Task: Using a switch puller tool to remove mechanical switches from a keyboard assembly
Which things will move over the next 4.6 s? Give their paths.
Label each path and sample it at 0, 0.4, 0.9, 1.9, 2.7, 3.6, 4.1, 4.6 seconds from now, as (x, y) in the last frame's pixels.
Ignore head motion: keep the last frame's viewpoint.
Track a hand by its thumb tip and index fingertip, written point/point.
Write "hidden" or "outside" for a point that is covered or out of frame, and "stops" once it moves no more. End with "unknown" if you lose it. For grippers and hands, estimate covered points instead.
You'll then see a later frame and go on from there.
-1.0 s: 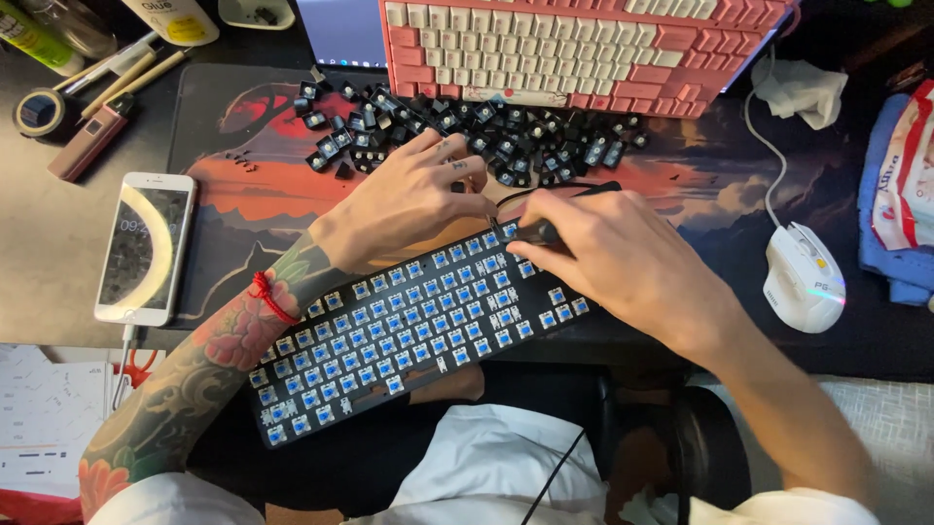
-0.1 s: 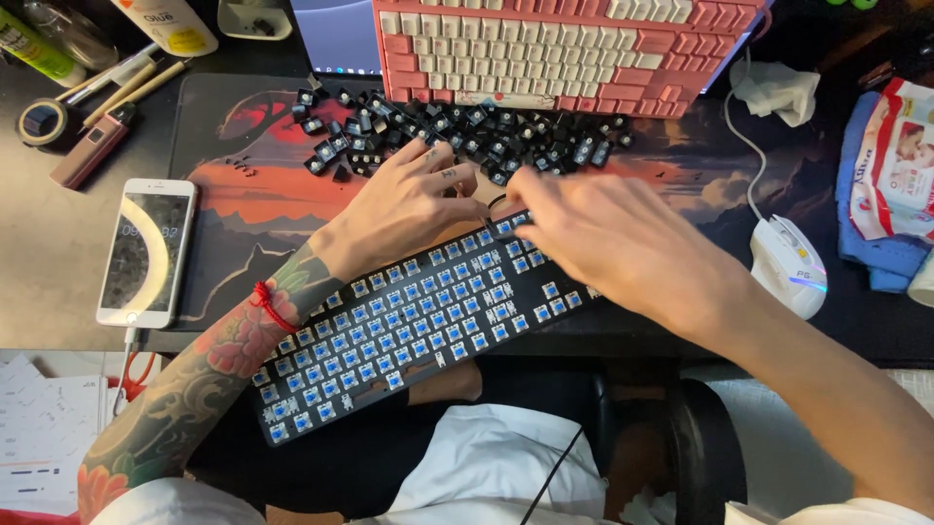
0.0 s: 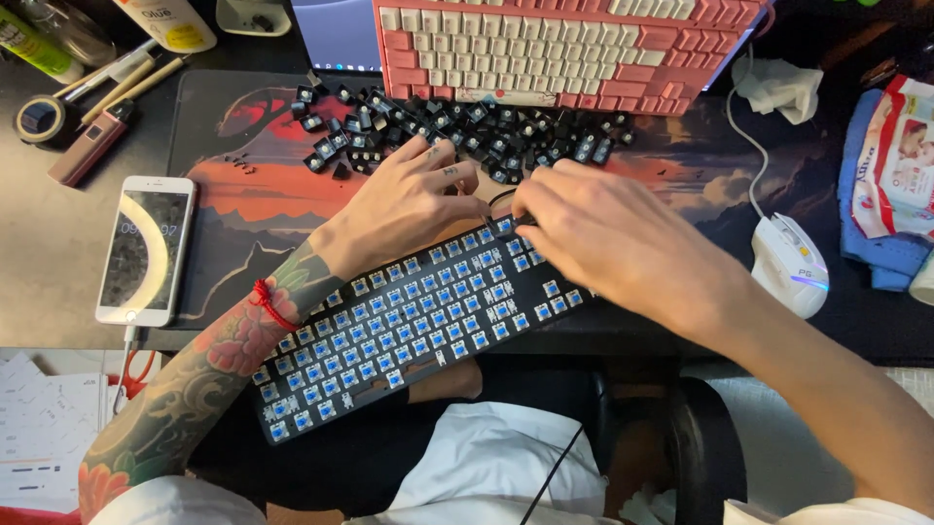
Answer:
black-handled metal puller tool: (525, 219) (521, 225) hidden hidden hidden hidden (617, 215) (670, 264)
left hand: (477, 216)/(487, 206) (481, 211)/(487, 211) (484, 218)/(489, 213) (490, 218)/(472, 223) (486, 218)/(473, 225) (490, 222)/(477, 225) (398, 148)/(429, 180) (204, 146)/(225, 150)
right hand: (528, 242)/(531, 222) (526, 239)/(520, 210) (517, 220)/(539, 222) (525, 230)/(528, 227) (532, 242)/(527, 242) (547, 238)/(532, 240) (654, 238)/(637, 199) (667, 284)/(665, 253)

